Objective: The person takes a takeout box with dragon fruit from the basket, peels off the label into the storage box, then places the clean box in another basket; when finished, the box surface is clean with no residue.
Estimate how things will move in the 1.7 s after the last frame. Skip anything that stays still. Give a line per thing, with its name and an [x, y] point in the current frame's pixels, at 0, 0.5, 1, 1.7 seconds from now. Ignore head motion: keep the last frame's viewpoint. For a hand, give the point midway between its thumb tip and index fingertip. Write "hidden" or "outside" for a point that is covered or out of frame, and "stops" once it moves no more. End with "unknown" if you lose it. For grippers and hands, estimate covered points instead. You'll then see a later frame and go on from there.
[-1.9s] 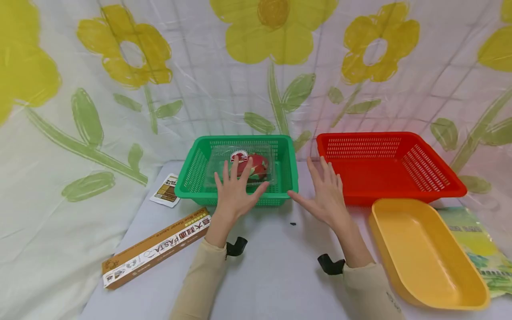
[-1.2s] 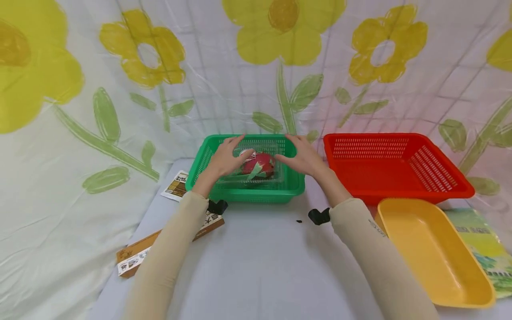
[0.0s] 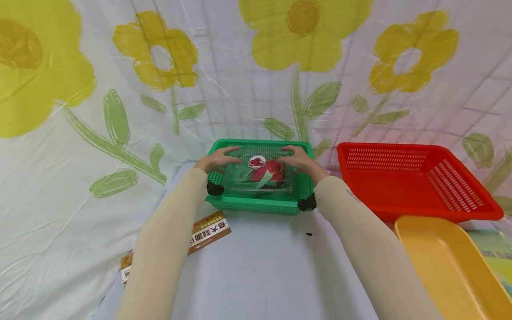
clear takeout box with dragon fruit: [259, 172] [259, 172] [262, 166] [270, 170]
round dragon fruit label: [257, 162] [257, 162] [258, 154] [271, 154]
right hand: [276, 154] [276, 155] [279, 146] [299, 147]

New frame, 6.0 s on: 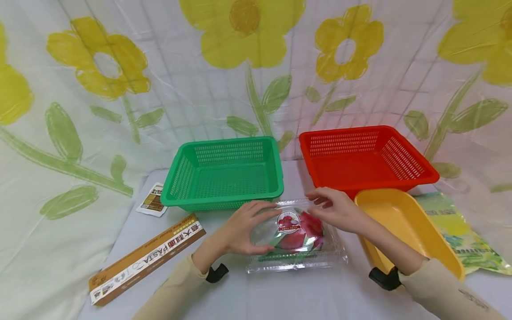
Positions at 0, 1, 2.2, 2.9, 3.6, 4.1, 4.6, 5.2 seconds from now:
round dragon fruit label: [289, 222] [286, 222] [287, 223] [294, 214] [321, 206] [348, 204] [378, 205] [382, 212]
right hand: [304, 205] [285, 217] [285, 214] [296, 207] [324, 197] [354, 194] [383, 194] [385, 200]

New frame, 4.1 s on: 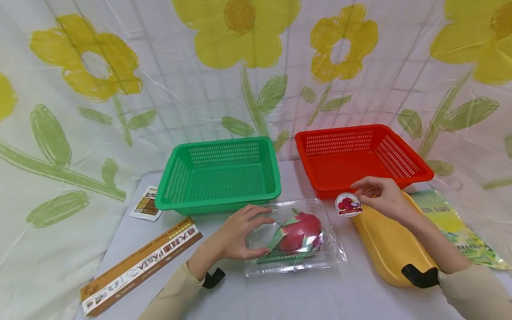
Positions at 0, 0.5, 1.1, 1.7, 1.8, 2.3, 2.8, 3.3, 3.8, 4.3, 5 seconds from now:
round dragon fruit label: [348, 204] [376, 205] [380, 211] [374, 217] stops
left hand: [269, 236] [268, 236] [269, 236] [268, 236] [268, 236] [269, 237] [269, 237] [269, 237] [264, 236] [254, 232] [253, 232]
right hand: [352, 194] [380, 193] [382, 199] [374, 207] [374, 207] [374, 201] [351, 206] [325, 216] [320, 215] [322, 218] [322, 221]

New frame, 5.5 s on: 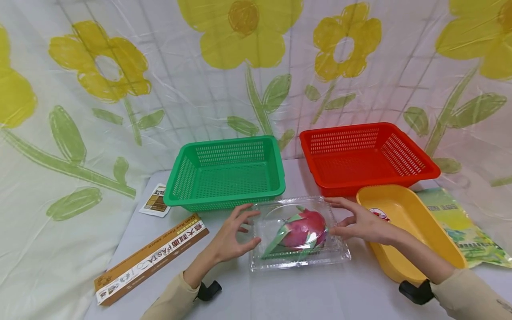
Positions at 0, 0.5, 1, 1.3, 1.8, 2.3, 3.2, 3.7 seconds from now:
clear takeout box with dragon fruit: [297, 233] [297, 232] [297, 232] [298, 233] [305, 229] [314, 213] [335, 162] [348, 143]
left hand: [257, 226] [257, 225] [256, 225] [258, 225] [262, 218] [265, 199] [290, 144] [307, 126]
right hand: [326, 217] [326, 216] [326, 216] [327, 216] [334, 210] [349, 192] [371, 144] [382, 125]

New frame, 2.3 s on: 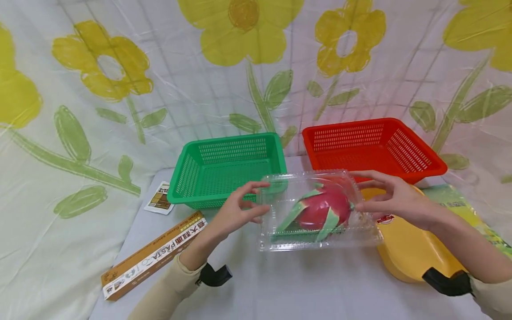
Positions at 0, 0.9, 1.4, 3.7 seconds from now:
clear takeout box with dragon fruit: [315, 211] [338, 159] [351, 140] hidden
left hand: [267, 197] [292, 142] [309, 123] unknown
right hand: [352, 190] [374, 141] [386, 122] unknown

